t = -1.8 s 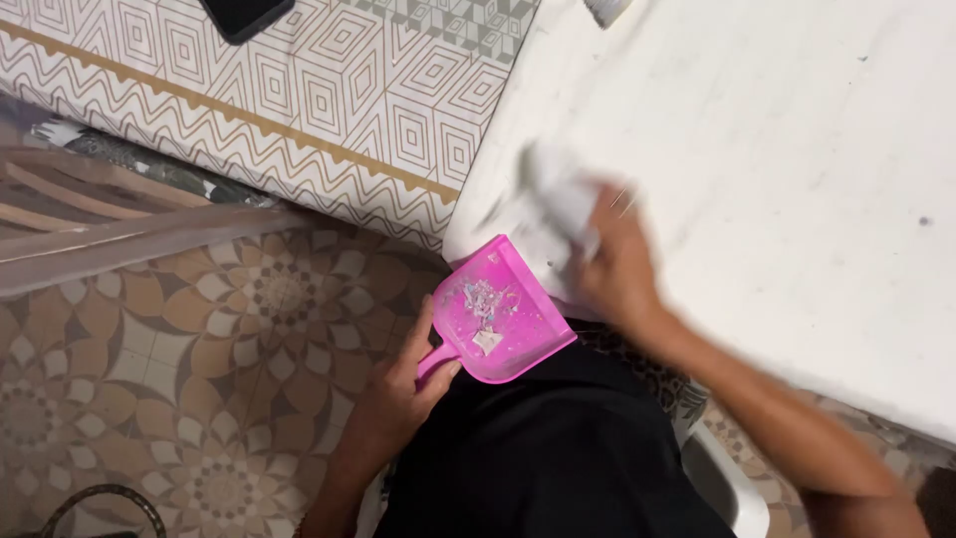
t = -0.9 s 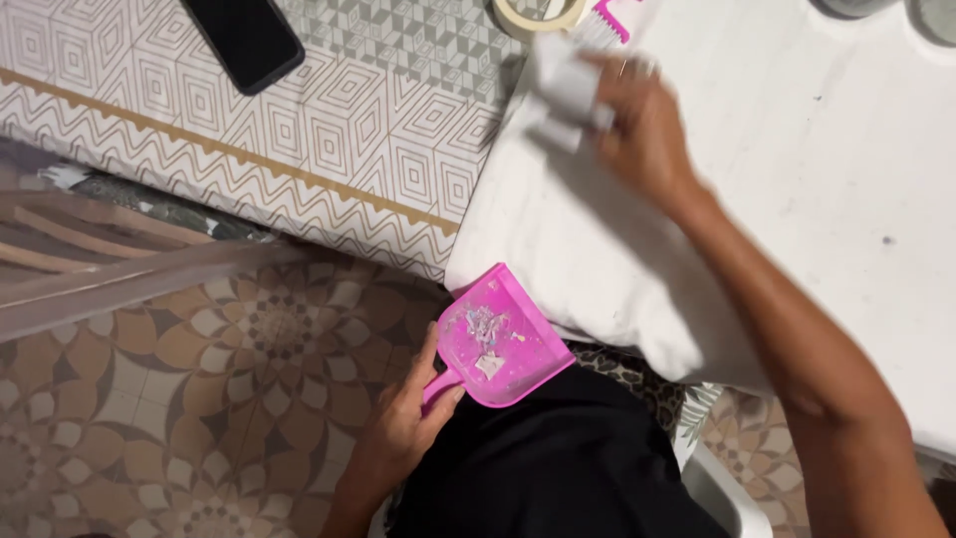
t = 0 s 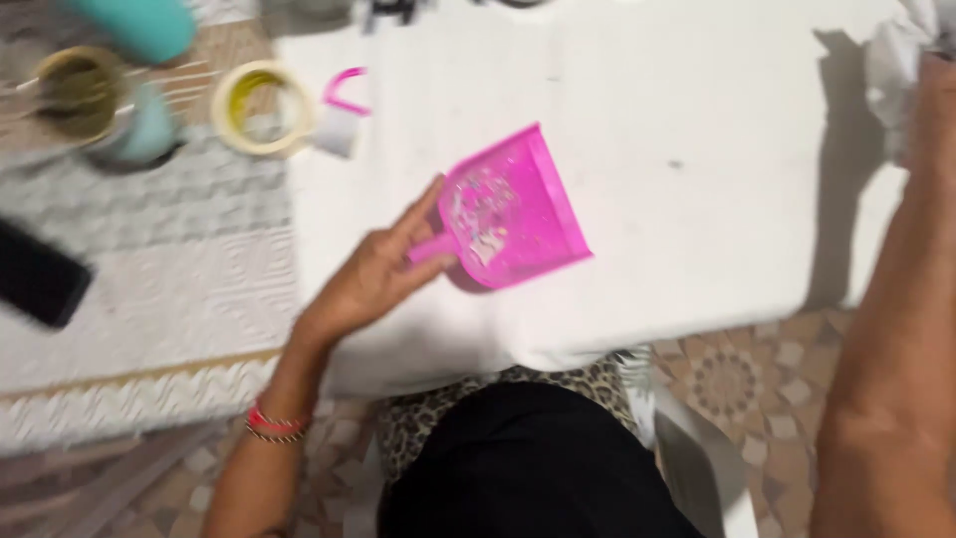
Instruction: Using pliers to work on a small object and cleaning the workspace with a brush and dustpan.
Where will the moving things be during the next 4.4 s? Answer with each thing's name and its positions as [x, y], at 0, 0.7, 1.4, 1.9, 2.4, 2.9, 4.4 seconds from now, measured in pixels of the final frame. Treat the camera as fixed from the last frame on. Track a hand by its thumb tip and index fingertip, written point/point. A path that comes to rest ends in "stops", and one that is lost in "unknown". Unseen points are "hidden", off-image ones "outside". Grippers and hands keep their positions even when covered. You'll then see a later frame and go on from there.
pink dustpan: [508, 209] [542, 254] [521, 217] [475, 160] [420, 247] [423, 331] [339, 286]
white cloth rag: [613, 251] [871, 220] [842, 88] [536, 75] [567, 28] [447, 61] [543, 86]
left hand: [452, 264]/[441, 179] [513, 261]/[541, 194] [480, 247]/[483, 170] [438, 187]/[419, 121] [394, 296]/[348, 239] [399, 398]/[344, 346] [326, 377]/[242, 363]

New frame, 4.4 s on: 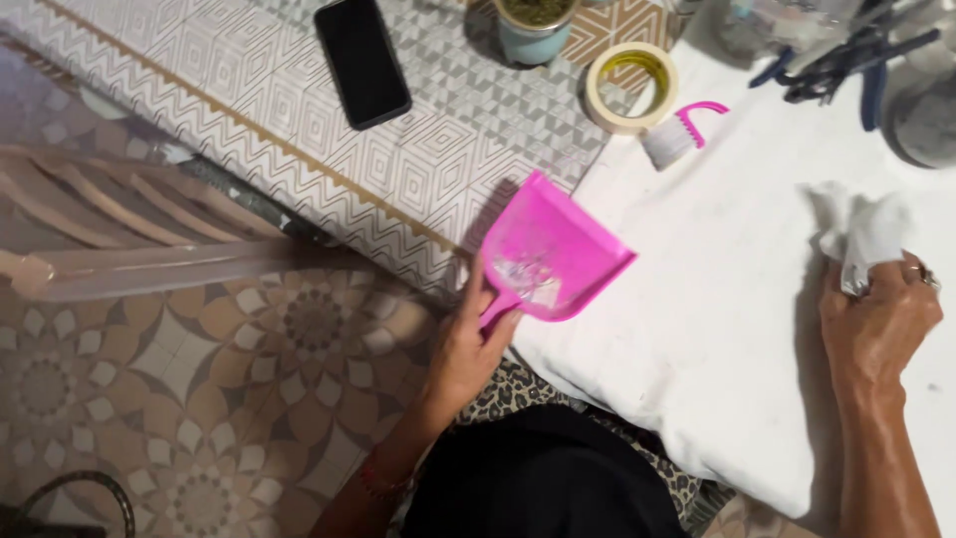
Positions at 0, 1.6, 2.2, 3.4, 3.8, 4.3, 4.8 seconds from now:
pink dustpan: [551, 251] [503, 243] [513, 246] [433, 328] [428, 367] [452, 386] [423, 396]
white cloth rag: [866, 232] [591, 55] [457, 132] [464, 160] [388, 322] [782, 190] [798, 299]
right hand: [829, 266]/[852, 267] [581, 108]/[583, 88] [480, 158]/[465, 148] [506, 207]/[483, 193] [412, 329]/[402, 329] [777, 239]/[796, 222] [790, 340]/[832, 305]

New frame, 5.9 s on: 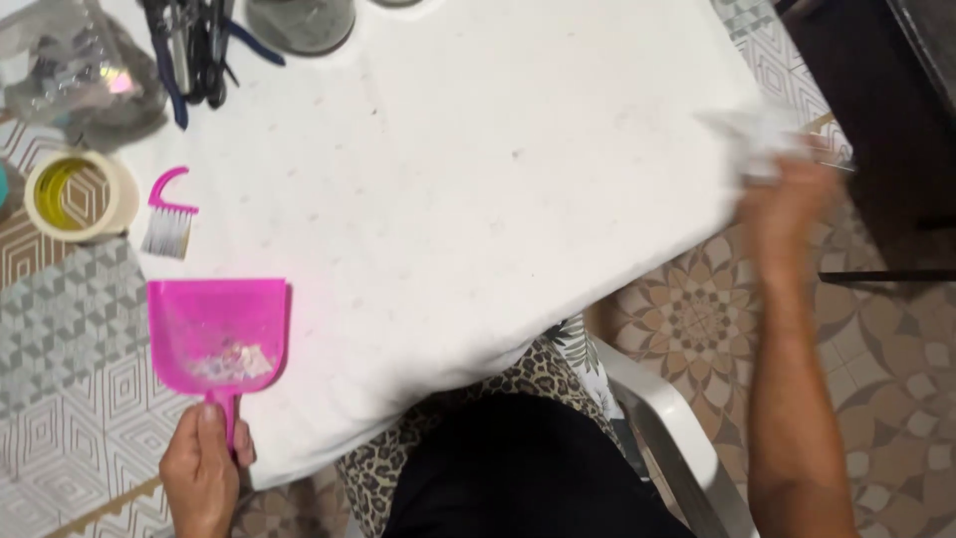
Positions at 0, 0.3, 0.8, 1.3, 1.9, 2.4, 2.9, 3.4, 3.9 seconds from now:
pink dustpan: [218, 335] [207, 333] [120, 350] [71, 325] [38, 326] stops
white cloth rag: [762, 138] [800, 56] [336, 164] [157, 207] outside outside outside stops
small clear plastic box of tile pieces: [78, 78] [78, 78] [78, 78] [78, 78] [78, 78] [78, 78] [81, 66] [92, 78] [415, 88]
left hand: [210, 402]/[238, 438] [195, 400]/[230, 427] [122, 431]/[152, 433] [89, 389]/[99, 380] [214, 174]/[216, 156] [183, 189]/[181, 164] [137, 184]/[113, 155] [108, 193]/[20, 180] [132, 195]/[44, 167]
right hand: [756, 181]/[760, 167] [811, 95]/[828, 76] [348, 217]/[345, 190] [157, 244]/[145, 251] outside outside [17, 71]/[59, 13] [78, 23]/[120, 6] [392, 13]/[409, 32]

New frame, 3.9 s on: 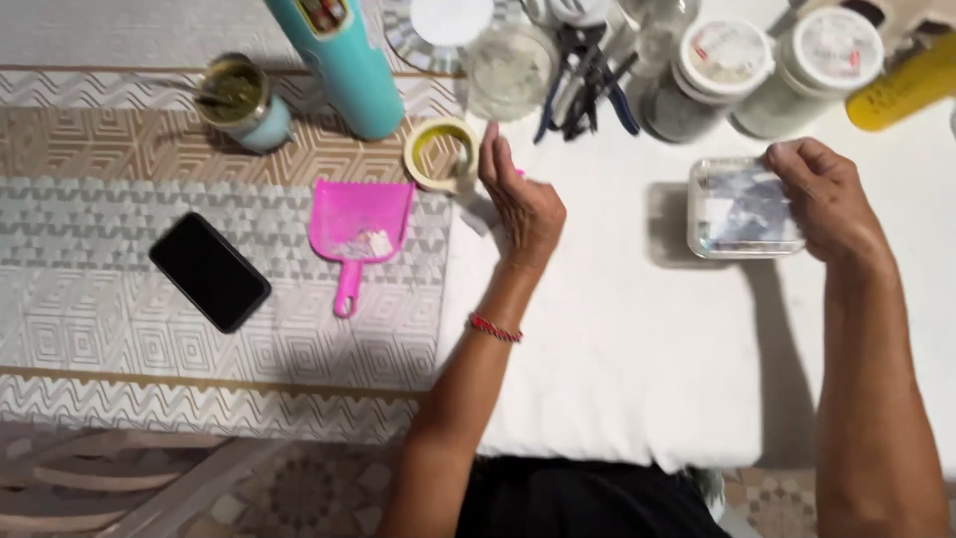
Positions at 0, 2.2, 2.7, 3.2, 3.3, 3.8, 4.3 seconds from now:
white cloth rag: [575, 9] [575, 9] [575, 9] outside outside [567, 126] [586, 310]
small clear plastic box of tile pieces: [745, 208] [772, 249] stops
black-handled scissors: hidden [604, 143] [616, 222] [631, 223] [649, 213] [694, 232] [694, 232]
left hand: [515, 184]/[504, 146] [629, 151]/[608, 121] [578, 154]/[593, 117] outside outside [490, 71]/[510, 44] [563, 446]/[587, 467]
right hand: [774, 148]/[777, 168] outside unknown

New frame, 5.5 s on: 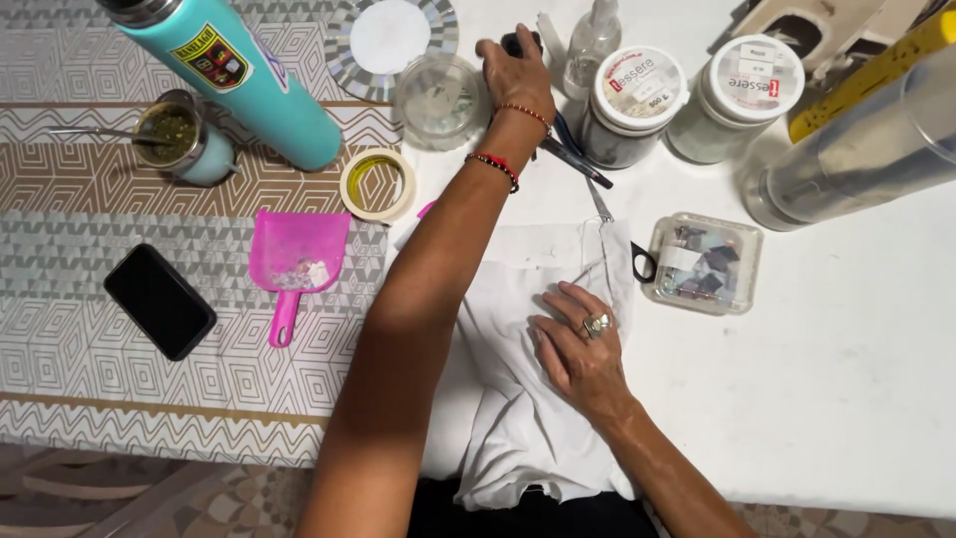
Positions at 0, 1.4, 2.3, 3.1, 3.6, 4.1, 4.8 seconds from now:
tall clear plastic container: [851, 157] [908, 149] [818, 222] [798, 242] [822, 235] [820, 227] [823, 244]
black spring-loaded tile nippers: [520, 67] [514, 290] [546, 335] stops
left hand: [535, 112]/[520, 28] [486, 308]/[482, 246] [786, 190]/[820, 184] [769, 220]/[791, 205] [841, 278]/[836, 278] [819, 198]/[822, 199] [853, 205]/[831, 217]
right hand: [537, 328]/[536, 321] [880, 144]/outside [830, 285]/[927, 279] [816, 251]/[871, 253] [811, 260]/[882, 256] [836, 270]/[922, 263] [838, 263]/[936, 270]

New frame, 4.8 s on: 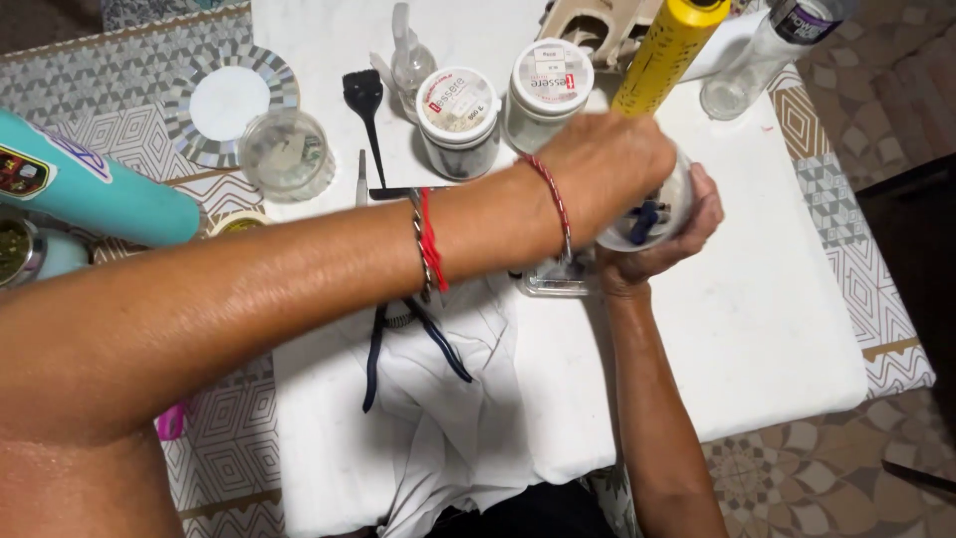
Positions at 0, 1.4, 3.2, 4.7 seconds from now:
tall clear plastic container: [642, 197] [620, 197] [705, 185] [714, 150]
blue pliers with yellow collars: hidden hidden [445, 316] [421, 324]
left hand: [644, 159]/[634, 174] [640, 187]/[637, 199] [393, 305]/[400, 297] [660, 139]/[645, 139]
right hand: [646, 212]/[717, 198] [613, 233]/[667, 190] [713, 190]/[781, 213] [670, 152]/[780, 161]

